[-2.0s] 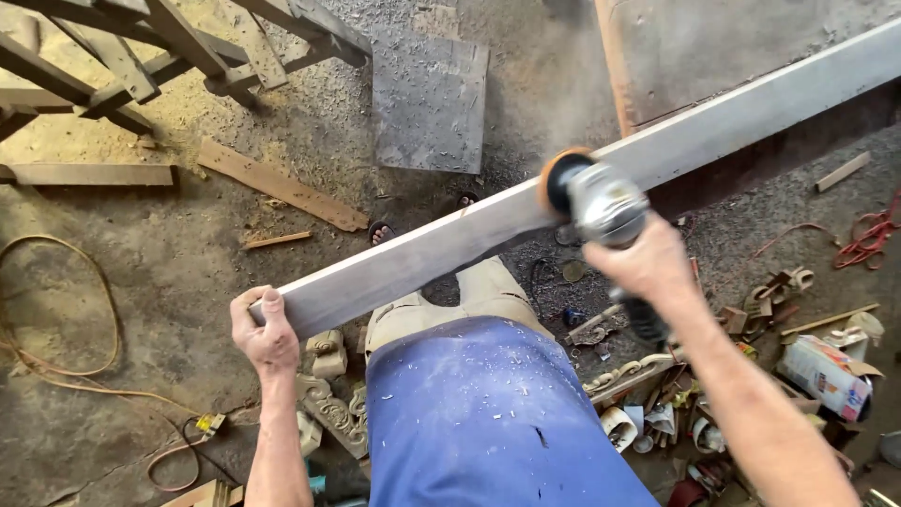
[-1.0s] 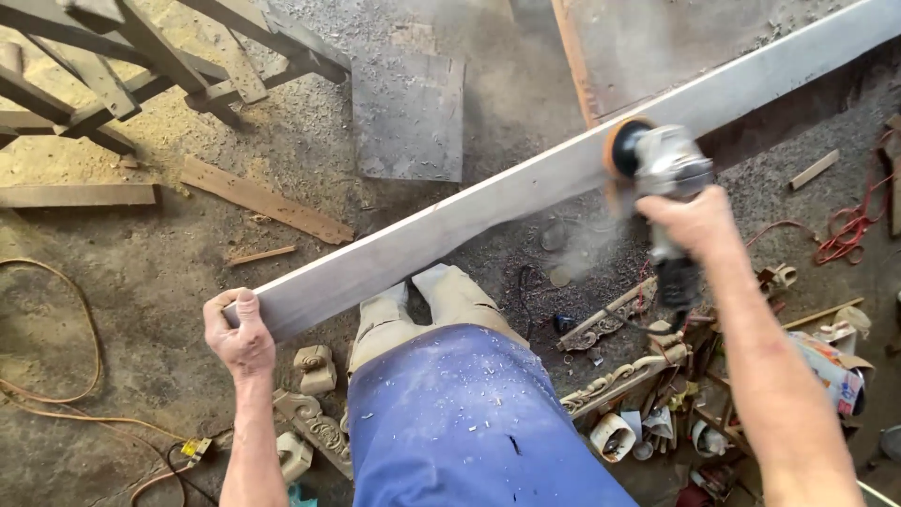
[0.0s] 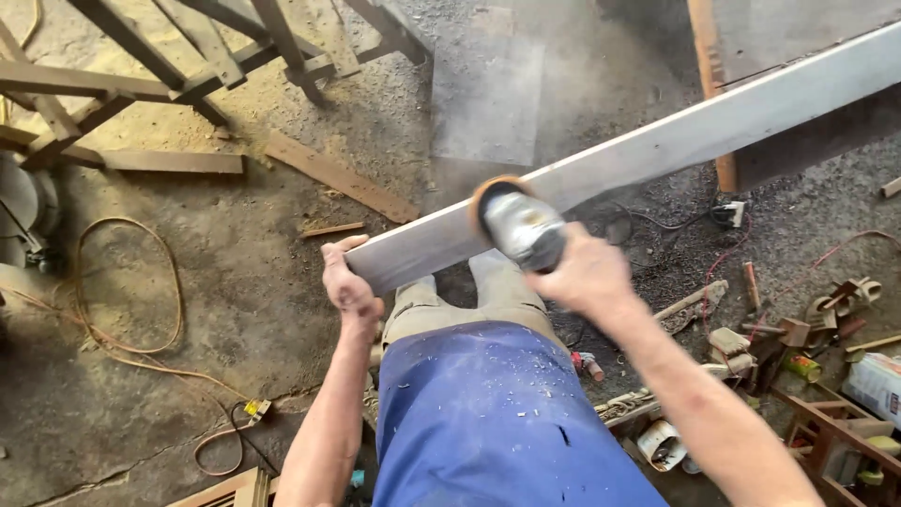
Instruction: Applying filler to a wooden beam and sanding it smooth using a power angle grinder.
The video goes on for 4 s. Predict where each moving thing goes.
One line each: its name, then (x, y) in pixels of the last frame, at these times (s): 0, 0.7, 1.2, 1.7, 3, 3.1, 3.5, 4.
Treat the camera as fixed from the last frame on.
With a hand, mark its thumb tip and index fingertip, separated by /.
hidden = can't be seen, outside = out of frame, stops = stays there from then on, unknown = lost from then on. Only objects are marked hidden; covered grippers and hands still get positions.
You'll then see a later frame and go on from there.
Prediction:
silver angle grinder with orange sanding disc: (524, 231) (545, 229) (466, 274) (437, 274) (419, 302) (400, 302) (505, 249) (462, 258)
left hand: (328, 251)/(364, 238) (350, 245)/(366, 240) (353, 246)/(370, 234) (357, 244)/(376, 233) (366, 253)/(384, 243) (368, 254)/(384, 245) (359, 255)/(379, 244) (360, 258)/(385, 247)
right hand: (518, 273)/(562, 249) (516, 272)/(552, 254) (449, 310)/(490, 292) (420, 321)/(470, 291) (417, 345)/(454, 314) (408, 344)/(443, 311) (482, 290)/(523, 270) (448, 300)/(491, 272)

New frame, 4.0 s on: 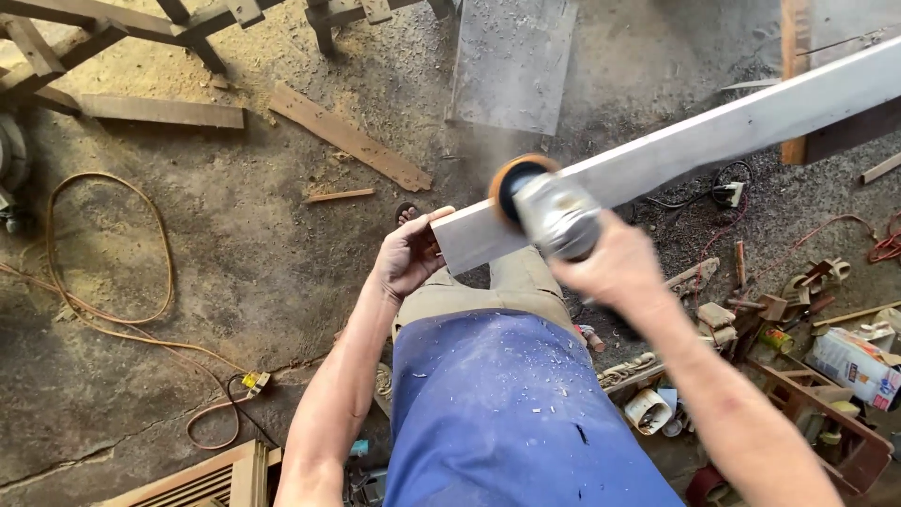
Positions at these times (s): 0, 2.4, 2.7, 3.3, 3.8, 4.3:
silver angle grinder with orange sanding disc: (556, 218) outside outside outside outside outside
right hand: (544, 261)/(583, 234) outside outside outside outside outside

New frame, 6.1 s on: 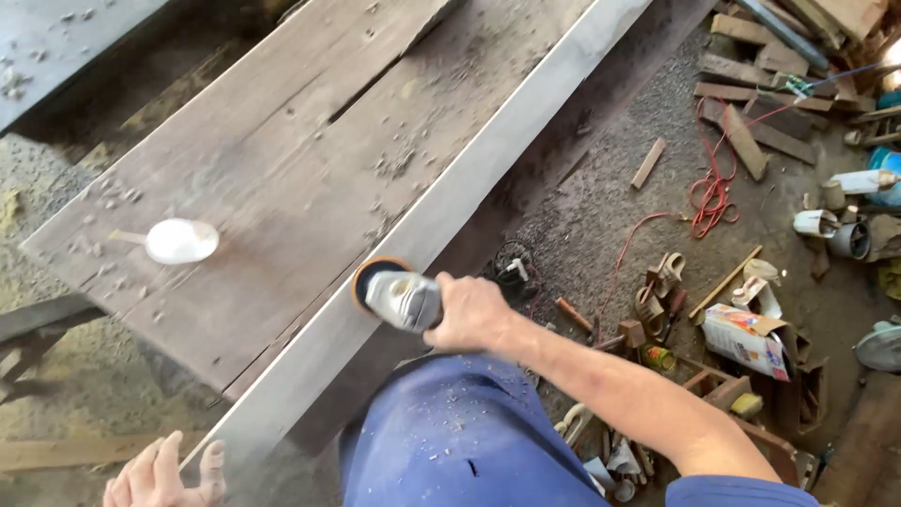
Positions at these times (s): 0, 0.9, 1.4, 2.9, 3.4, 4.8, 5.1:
silver angle grinder with orange sanding disc: (403, 299) outside (640, 24) outside outside (721, 4) (658, 46)
left hand: (220, 440)/(181, 435) (458, 234)/(406, 211) (461, 228)/(407, 210) (440, 243)/(399, 224) (465, 232)/(405, 218) (364, 286)/(341, 269) unknown
right hand: (425, 335)/(445, 299) (673, 23)/(672, 31) (640, 53)/(642, 55) outside outside (709, 43)/(706, 42) (664, 78)/(668, 70)

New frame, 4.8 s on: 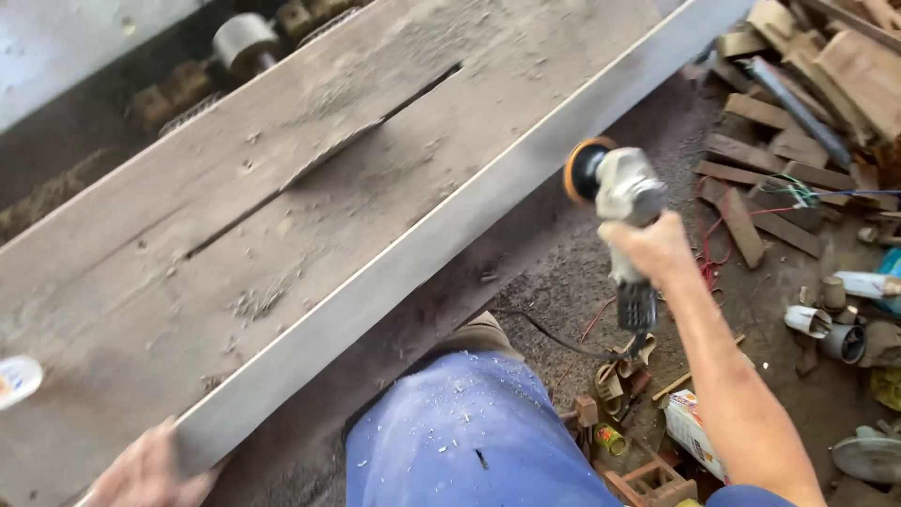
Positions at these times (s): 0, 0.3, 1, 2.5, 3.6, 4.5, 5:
silver angle grinder with orange sanding disc: (628, 197) (553, 229) (660, 61) (653, 37) (606, 82) (634, 27) outside
right hand: (607, 239)/(612, 229) (545, 274)/(566, 251) (669, 88)/(680, 79) (634, 84)/(649, 75) (596, 128)/(616, 116) (635, 66)/(641, 52) unknown

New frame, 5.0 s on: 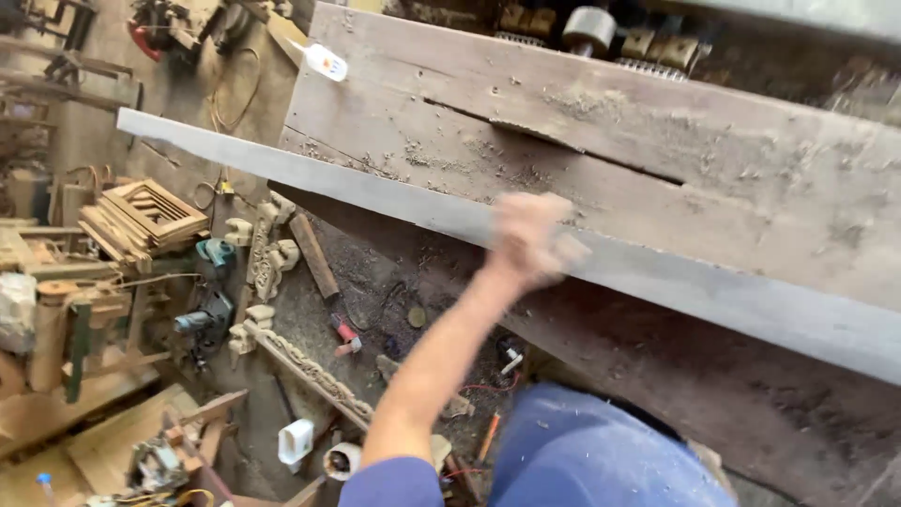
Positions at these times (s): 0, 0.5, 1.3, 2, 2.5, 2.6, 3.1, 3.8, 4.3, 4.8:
silver angle grinder with orange sanding disc: outside outside outside outside outside outside (798, 471) outside (738, 431) outside
left hand: (570, 238)/(573, 221) (821, 394)/(862, 331) (678, 346)/(661, 330) (676, 344)/(645, 334) (665, 338)/(641, 333) (666, 339)/(643, 334) (664, 342)/(649, 333) (666, 342)/(651, 336) (669, 333)/(653, 334) (674, 336)/(653, 329)

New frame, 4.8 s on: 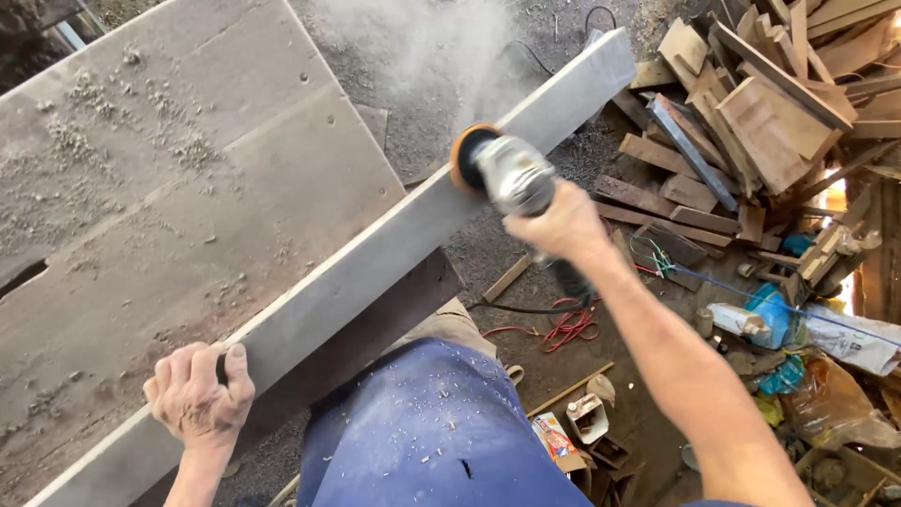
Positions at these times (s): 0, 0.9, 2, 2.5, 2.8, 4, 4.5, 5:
silver angle grinder with orange sanding disc: (514, 179) (668, 58) (581, 140) (677, 76) (672, 65) (463, 203) (662, 15) (535, 161)
left hand: (232, 343)/(223, 353) (230, 347)/(223, 353) (230, 343)/(219, 350) (223, 349)/(212, 357) (224, 351)/(213, 356) (336, 252)/(322, 245) (341, 248)/(325, 239) (342, 248)/(326, 239)
right hand: (510, 227)/(520, 204) (644, 98)/(647, 90) (567, 183)/(571, 177) (658, 115)/(658, 109) (648, 104)/(650, 101) (483, 240)/(508, 211) (643, 60)/(646, 56) (551, 190)/(565, 163)

